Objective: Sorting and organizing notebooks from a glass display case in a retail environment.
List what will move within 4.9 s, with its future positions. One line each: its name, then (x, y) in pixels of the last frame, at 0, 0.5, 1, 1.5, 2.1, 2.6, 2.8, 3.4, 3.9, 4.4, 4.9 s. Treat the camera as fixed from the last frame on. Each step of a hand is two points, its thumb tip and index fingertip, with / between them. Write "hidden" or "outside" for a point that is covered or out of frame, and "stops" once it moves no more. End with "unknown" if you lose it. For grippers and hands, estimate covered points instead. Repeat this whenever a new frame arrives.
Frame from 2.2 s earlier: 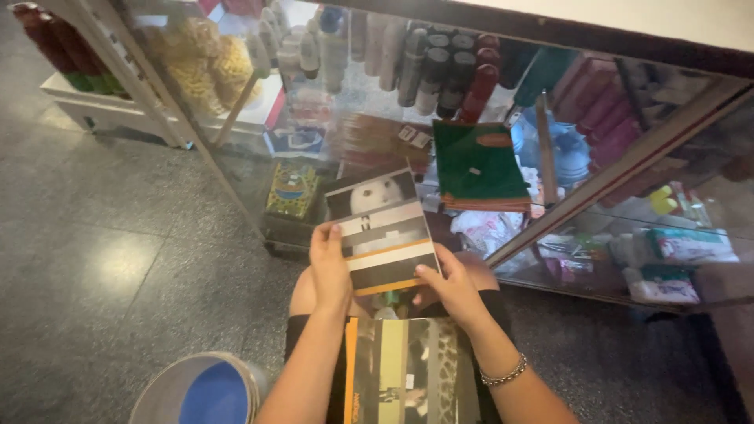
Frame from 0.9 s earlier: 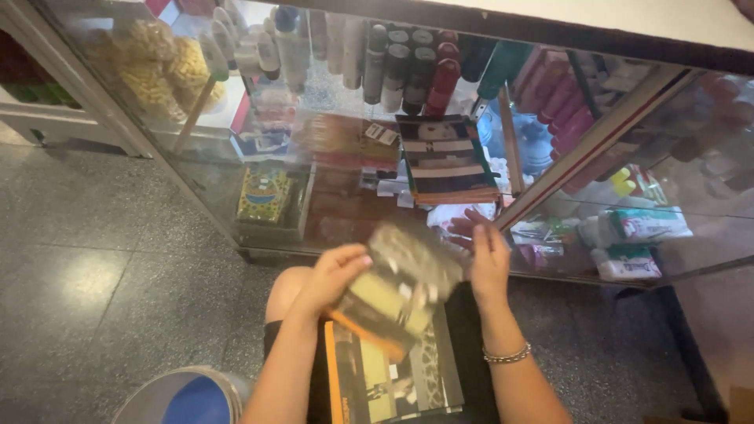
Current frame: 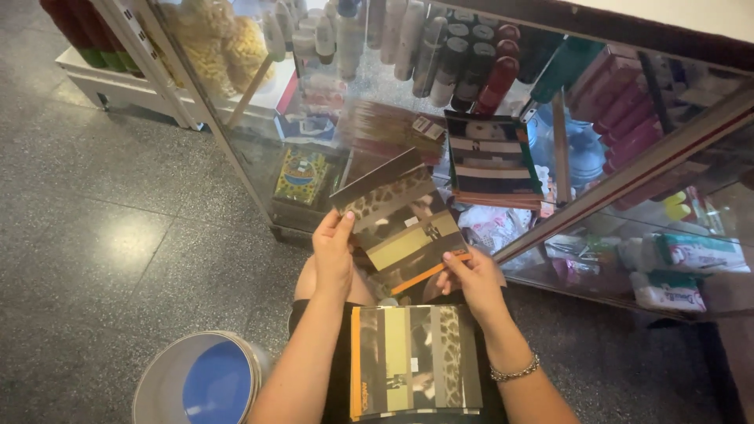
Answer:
giraffe cover notebook: (399, 221) (482, 183) (494, 160) (494, 160) (494, 160) hidden hidden hidden hidden hidden hidden
giraffe cover notebook: (413, 359) (413, 359) (424, 340) (403, 228) (402, 220) (479, 180) (490, 168) (489, 159) (489, 159) (489, 159) hidden
owl cover notebook: hidden hidden hidden (416, 355) (416, 355) (416, 355) (418, 357) (426, 268) (386, 209) (426, 200) (480, 163)
left hand: (353, 214)/(351, 206) (418, 292)/(422, 283) (421, 306)/(427, 295) (366, 224)/(361, 211) (360, 221)/(355, 209) (410, 285)/(414, 274) (414, 334)/(424, 314) (393, 247)/(396, 232) (354, 215)/(349, 199) (381, 234)/(379, 216) (417, 322)/(424, 305)
right hand: (443, 253)/(443, 257) (515, 222)/(514, 231) (520, 221)/(513, 214) (445, 267)/(442, 251) (447, 263)/(442, 257) (521, 226)/(521, 218) (534, 203)/(531, 199) (502, 236)/(487, 235) (429, 258)/(424, 253) (486, 245)/(478, 237) (521, 194)/(528, 183)

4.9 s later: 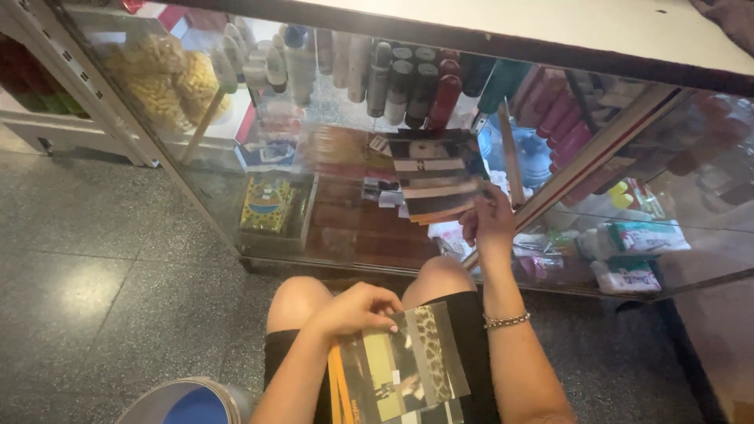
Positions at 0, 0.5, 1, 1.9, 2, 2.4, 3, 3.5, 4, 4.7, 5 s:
giraffe cover notebook: (401, 363) (356, 227) (372, 216) (458, 172) (458, 172) (458, 172) (458, 172) hidden hidden hidden hidden
owl cover notebook: hidden (393, 382) (393, 382) (398, 367) (403, 356) (364, 230) (413, 200) (442, 180) (438, 171) stops
giraffe cover notebook: hidden hidden hidden hidden hidden (394, 380) (394, 380) (393, 372) (400, 328) (369, 237) (362, 259)
left hand: (396, 335)/(401, 318) (329, 243)/(315, 231) (330, 245)/(321, 233) (397, 323)/(403, 322) (392, 311)/(399, 307) (331, 239)/(319, 231) (358, 255)/(352, 244) (397, 341)/(401, 331) (388, 298)/(396, 289) (361, 254)/(349, 239) (321, 239)/(321, 241)
right hand: (479, 200)/(485, 188) (430, 253)/(417, 251) (433, 253)/(428, 249) (466, 228)/(473, 210) (467, 231)/(472, 212) (424, 268)/(411, 261) (449, 243)/(446, 252) (472, 216)/(462, 242) (486, 223)/(506, 207) (406, 277)/(404, 273) (406, 285)/(400, 282)

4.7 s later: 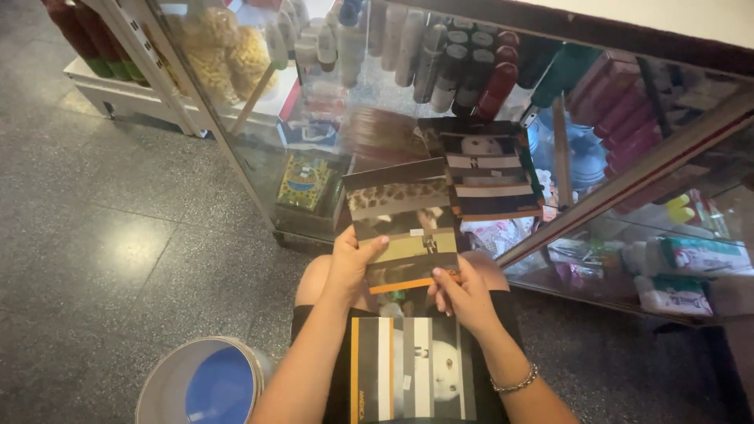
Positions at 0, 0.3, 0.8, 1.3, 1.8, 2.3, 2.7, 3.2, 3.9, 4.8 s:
giraffe cover notebook: (402, 225) (392, 247) (451, 216) (516, 166) stops
owl cover notebook: (411, 371) (411, 371) (411, 371) (428, 342) (417, 236) (476, 182) (492, 176) (510, 192) (545, 137) (538, 141)
left hand: (393, 242)/(382, 225) (354, 222)/(354, 225) (333, 224)/(359, 228) (417, 313)/(417, 309) (385, 242)/(382, 226) (440, 197)/(429, 173) (464, 178)/(443, 150) (493, 197)/(452, 170) (506, 147)/(491, 105) (509, 158)/(489, 125)
right hand: (435, 270)/(433, 265) (434, 278)/(428, 274) (485, 261)/(483, 256) (528, 206)/(543, 194) (456, 261)/(456, 254) (518, 185)/(531, 193) (515, 149)/(532, 168) (530, 176)/(552, 189) (554, 150)/(585, 140) (525, 177)/(559, 152)

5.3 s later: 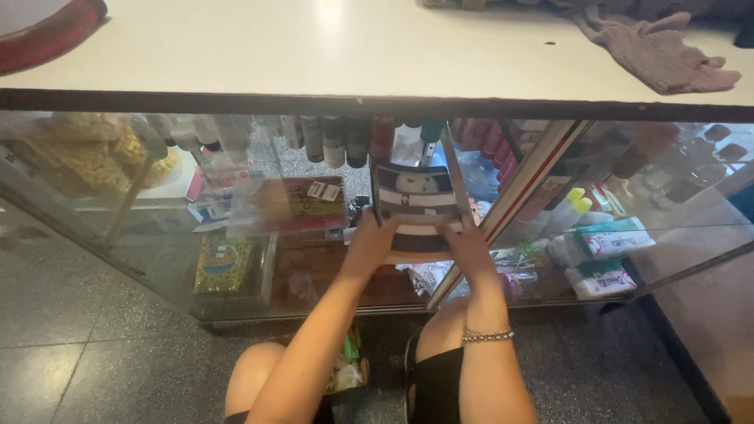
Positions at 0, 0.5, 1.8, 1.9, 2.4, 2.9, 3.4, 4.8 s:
giraffe cover notebook: (406, 218) (406, 218) (406, 218) (406, 218) (406, 218) (406, 218) (406, 218) (302, 420)
owl cover notebook: (416, 210) (411, 199) (414, 202) (404, 210) (331, 269) (291, 295) (352, 326) hidden
left hand: (404, 219)/(386, 220) (387, 209)/(379, 214) (359, 230)/(353, 221) (355, 245)/(344, 232) (292, 274)/(305, 253) (274, 279)/(307, 281) (307, 320)/(308, 313) (297, 377)/(298, 356)
right hand: (433, 221)/(454, 205) (433, 204)/(446, 206) (453, 212)/(455, 197) (450, 216)/(444, 201) (356, 273)/(343, 264) (353, 269)/(346, 277) (390, 279)/(380, 268) outside

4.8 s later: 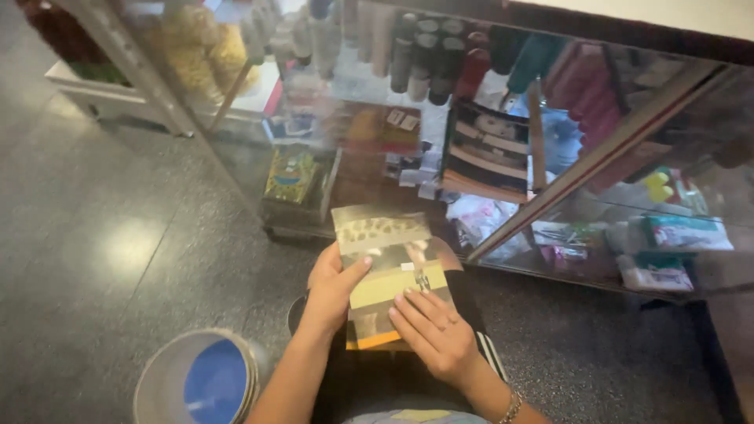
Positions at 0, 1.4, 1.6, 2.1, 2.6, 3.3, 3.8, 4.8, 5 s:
giraffe cover notebook: hidden hidden hidden (485, 152) (485, 152) (485, 152) (485, 152) (401, 247) (406, 250)
owl cover notebook: (487, 151) (492, 143) (503, 197) (408, 231) (428, 247) (382, 292) (391, 287) (379, 340) (379, 340)
giraffe cover notebook: (389, 274) (398, 290) (397, 296) (378, 315) (378, 315) hidden hidden hidden hidden
left hand: (371, 259)/(371, 245) (364, 272)/(358, 237) (386, 269)/(384, 240) (378, 246)/(382, 227) (349, 244)/(357, 231) (358, 241)/(356, 235) (353, 234)/(352, 226) (382, 258)/(389, 242) (391, 270)/(410, 250)
right hand: (400, 331)/(393, 312) (475, 195)/(475, 183) (529, 224)/(533, 220) (439, 276)/(449, 260) (472, 300)/(473, 309) (376, 351)/(367, 327) (393, 349)/(391, 303) (419, 315)/(407, 298) (435, 292)/(442, 263)

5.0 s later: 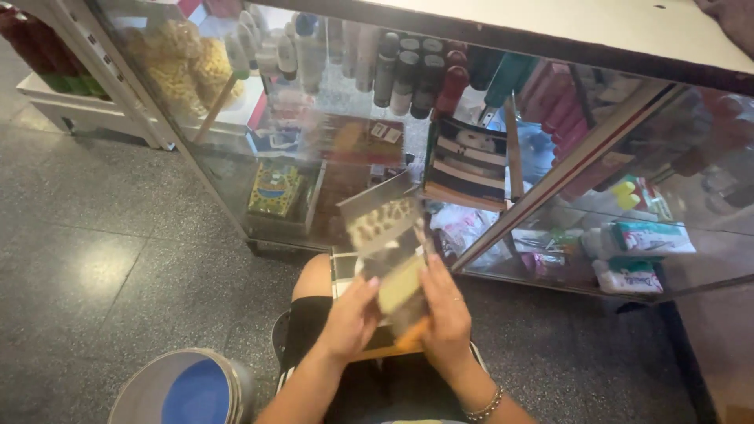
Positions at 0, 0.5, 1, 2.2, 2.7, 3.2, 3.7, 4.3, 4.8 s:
owl cover notebook: (468, 161) (468, 161) (468, 161) (468, 161) (468, 161) (471, 174) (393, 249) (367, 297) (372, 300)
giraffe cover notebook: (391, 257) (427, 241) (371, 294) (366, 296) (370, 307) (370, 307) (370, 307) hidden hidden
left hand: (377, 278)/(395, 258) (370, 279)/(386, 256) (339, 267)/(324, 242) (337, 257)/(325, 232) (315, 259)/(307, 236) (317, 261)/(310, 238) (357, 271)/(318, 234) (312, 257)/(314, 236) (334, 262)/(333, 237)
right hand: (420, 299)/(426, 270) (440, 289)/(437, 268) (383, 342)/(375, 313) (385, 357)/(394, 281) (406, 290)/(429, 236) (479, 224)/(472, 209) (423, 299)/(431, 283) (402, 337)/(377, 327) (373, 350)/(370, 333)

